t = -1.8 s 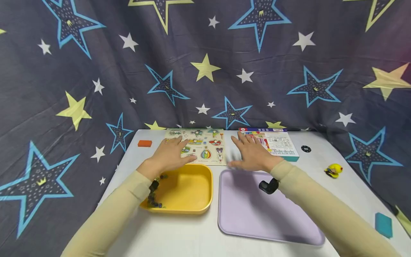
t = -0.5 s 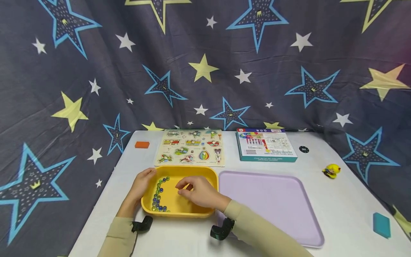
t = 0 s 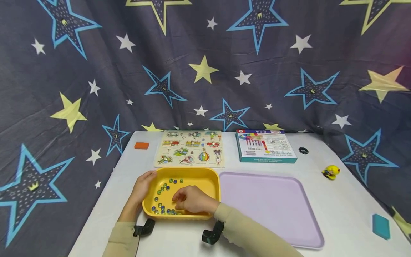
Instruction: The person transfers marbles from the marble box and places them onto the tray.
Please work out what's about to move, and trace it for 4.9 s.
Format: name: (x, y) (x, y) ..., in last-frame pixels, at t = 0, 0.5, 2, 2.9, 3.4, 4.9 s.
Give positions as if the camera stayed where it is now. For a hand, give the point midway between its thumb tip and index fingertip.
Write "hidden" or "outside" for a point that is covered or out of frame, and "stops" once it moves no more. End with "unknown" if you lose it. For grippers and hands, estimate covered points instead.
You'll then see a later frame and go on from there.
blue glass marble: hidden hidden (194, 181) (222, 177) (222, 178) (223, 193)
right hand: (180, 206) (177, 213) (198, 183) (230, 181) (230, 180) (181, 198)

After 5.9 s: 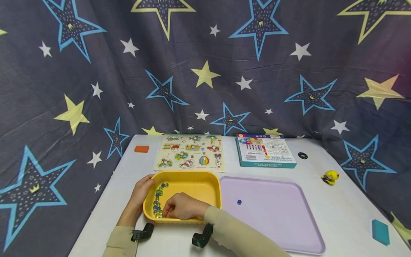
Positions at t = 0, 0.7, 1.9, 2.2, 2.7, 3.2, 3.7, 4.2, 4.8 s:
green glass marble: hidden (164, 213) (230, 175) (230, 181) (231, 183) (238, 188) stops
right hand: (172, 218) (172, 217) (234, 179) (234, 185) (234, 186) (235, 182) (201, 189) (177, 211) (173, 216)

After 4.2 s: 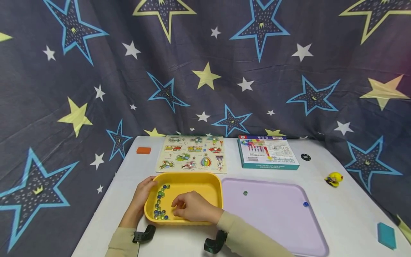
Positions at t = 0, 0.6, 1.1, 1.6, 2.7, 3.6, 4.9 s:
blue glass marble: hidden hidden hidden hidden (211, 178) (232, 182) (232, 187)
right hand: (178, 212) (174, 218) (173, 221) (173, 221) (214, 181) (237, 186) (236, 190)

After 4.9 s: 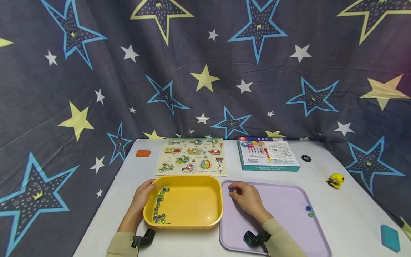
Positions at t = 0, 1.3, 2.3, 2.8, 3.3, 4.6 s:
blue glass marble: (231, 190) (327, 254) stops
blue glass marble: hidden hidden hidden (174, 210) (210, 188) (232, 189)
right hand: (236, 192) (180, 214) (173, 224) (180, 210) (213, 190) (236, 192)

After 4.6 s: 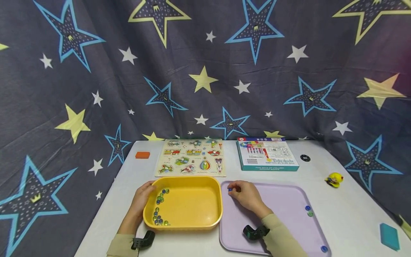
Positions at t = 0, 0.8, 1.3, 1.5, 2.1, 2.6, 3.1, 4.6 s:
blue glass marble: (230, 189) (233, 195) (237, 200) stops
blue glass marble: hidden hidden hidden hidden hidden hidden (175, 206) (233, 190)
right hand: (235, 192) (232, 185) (194, 199) (183, 212) (171, 224) (171, 227) (181, 206) (239, 190)

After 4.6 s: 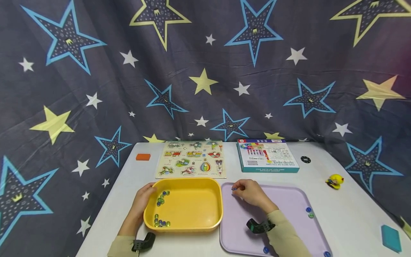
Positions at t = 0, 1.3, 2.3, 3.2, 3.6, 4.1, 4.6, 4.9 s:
blue glass marble: (233, 191) hidden (317, 246) stops
green glass marble: hidden hidden (168, 225) (169, 224) (178, 208) (215, 184) (231, 185) (229, 191)
right hand: (239, 192) (227, 186) (174, 226) (176, 223) (183, 209) (220, 187) (236, 187) (234, 193)

